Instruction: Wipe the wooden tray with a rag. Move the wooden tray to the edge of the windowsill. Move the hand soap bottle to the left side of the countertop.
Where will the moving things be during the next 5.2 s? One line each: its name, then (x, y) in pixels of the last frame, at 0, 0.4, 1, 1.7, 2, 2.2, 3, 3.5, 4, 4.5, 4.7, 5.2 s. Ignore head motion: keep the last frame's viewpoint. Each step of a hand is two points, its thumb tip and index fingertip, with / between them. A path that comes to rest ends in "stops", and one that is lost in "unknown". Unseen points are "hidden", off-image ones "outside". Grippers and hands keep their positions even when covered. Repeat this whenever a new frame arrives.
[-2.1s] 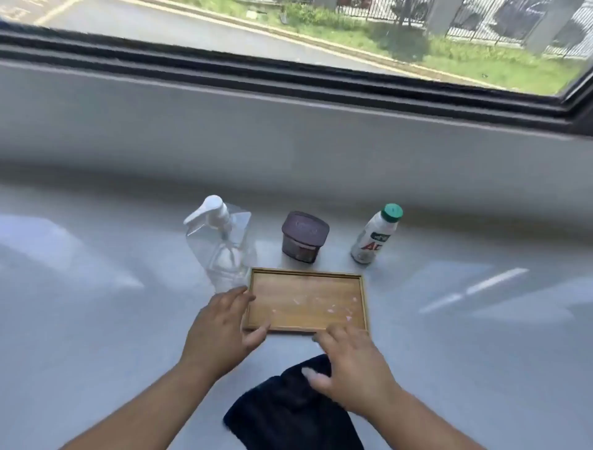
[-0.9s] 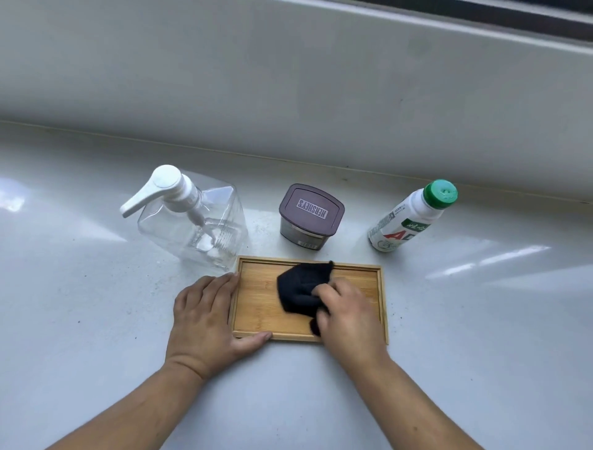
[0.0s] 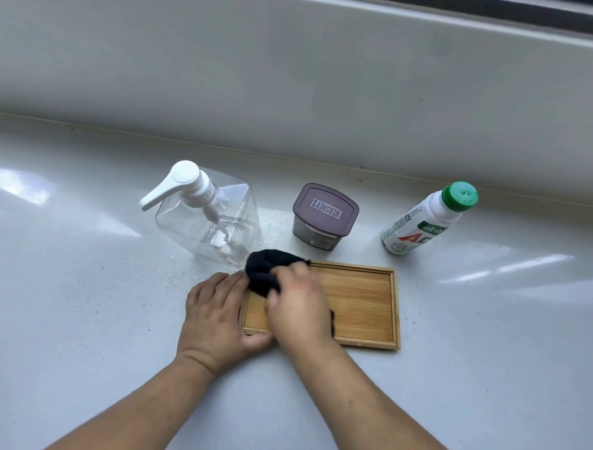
wooden tray: (321, 303) (318, 300) (319, 302) (408, 336) (500, 349) (549, 327) (543, 230) stops
dark navy rag: (273, 271) (361, 286) (291, 379) stops
clear pump soap bottle: (209, 214) (209, 214) (209, 214) (209, 214) (209, 214) (209, 214) (209, 214) (209, 214) (209, 214) (218, 215) (222, 216) (43, 253)
left hand: (271, 332)/(243, 284) (277, 333)/(244, 279) (253, 305)/(245, 281) (328, 350)/(333, 329) (465, 395)/(449, 349) (550, 356)/(523, 321) (574, 211)/(538, 217) (588, 263)/(553, 249) (305, 343)/(276, 334) (221, 250)/(137, 202) (236, 238)/(166, 197) outside
right hand: (278, 291)/(279, 274) (381, 313)/(366, 294) (381, 338)/(387, 313) outside/(538, 376) outside outside outside outside (435, 345)/(434, 315) (261, 257)/(265, 245) (251, 245)/(257, 236) (89, 276)/(100, 270)

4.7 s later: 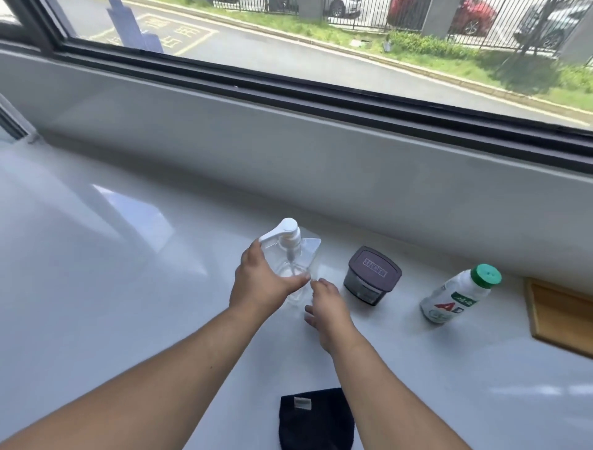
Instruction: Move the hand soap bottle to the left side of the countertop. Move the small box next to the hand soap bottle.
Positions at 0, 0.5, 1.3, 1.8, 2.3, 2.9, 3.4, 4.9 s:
clear pump soap bottle: (292, 260) (194, 259) outside outside outside stops
small purple-lidded box: (372, 276) (372, 276) (372, 276) (372, 276) (372, 276) (372, 276) (378, 277) outside
left hand: (309, 274)/(267, 238) (180, 273)/(136, 244) unknown
right hand: (313, 284)/(316, 280) (211, 280)/(214, 279) outside outside outside (318, 332)/(345, 308) (391, 304)/(387, 302) outside

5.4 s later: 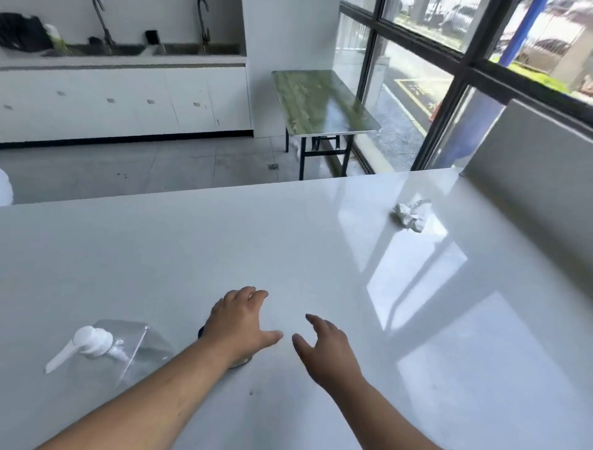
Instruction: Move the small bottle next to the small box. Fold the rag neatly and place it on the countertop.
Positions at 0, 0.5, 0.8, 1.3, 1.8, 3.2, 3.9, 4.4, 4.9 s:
small white bottle with green cap: hidden hidden hidden hidden outside (306, 337) hidden hidden hidden
left hand: (286, 330)/(266, 290) outside unknown
right hand: (297, 334)/(308, 313) outside unknown

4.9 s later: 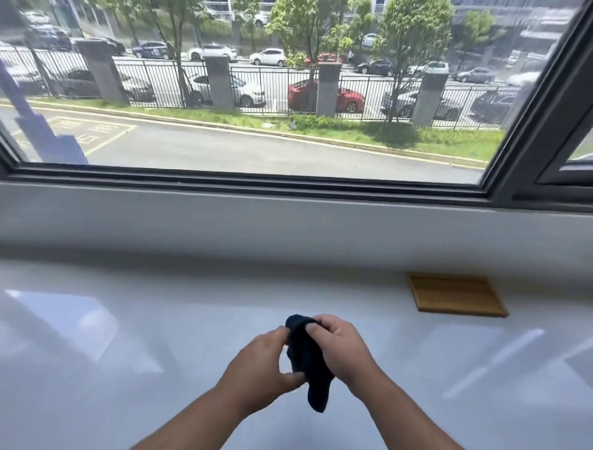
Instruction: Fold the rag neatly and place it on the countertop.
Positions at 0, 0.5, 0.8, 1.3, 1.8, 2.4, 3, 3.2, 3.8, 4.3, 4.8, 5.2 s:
dark navy rag: (309, 360) (323, 306) (333, 292) (354, 290) (363, 258) (360, 264) (336, 279) (341, 279) (347, 267) (341, 305) (359, 286) (345, 286)
left hand: (307, 373)/(297, 347) (307, 258)/(306, 270) (332, 241)/(334, 264) (342, 268)/(326, 255) (385, 228)/(396, 233) (361, 222)/(368, 231) (315, 242)/(323, 252) (292, 253)/(292, 267) (301, 243)/(282, 246) (354, 264)/(343, 259) (336, 274)/(331, 240) (344, 279)/(344, 274)
right hand: (311, 329)/(300, 335) (331, 288)/(346, 292) (342, 300)/(340, 269) (409, 185)/(394, 198) (443, 202)/(432, 220) (406, 253)/(392, 252) (404, 265)/(409, 233) (412, 254)/(413, 222) (421, 251)/(422, 255) (352, 275)/(354, 269) (374, 260)/(370, 249) (383, 266)/(375, 254)

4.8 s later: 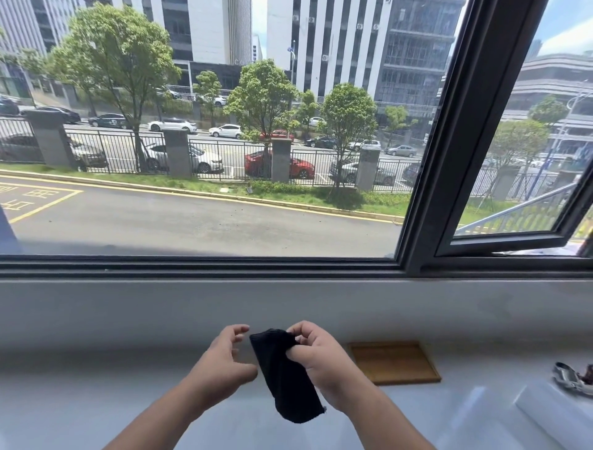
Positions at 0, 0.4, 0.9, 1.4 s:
dark navy rag: (285, 376) (277, 374) outside outside
left hand: (253, 373)/(253, 332) (265, 374)/(268, 367) outside outside
right hand: (286, 355)/(282, 344) (302, 356)/(296, 343) outside/(293, 430) outside

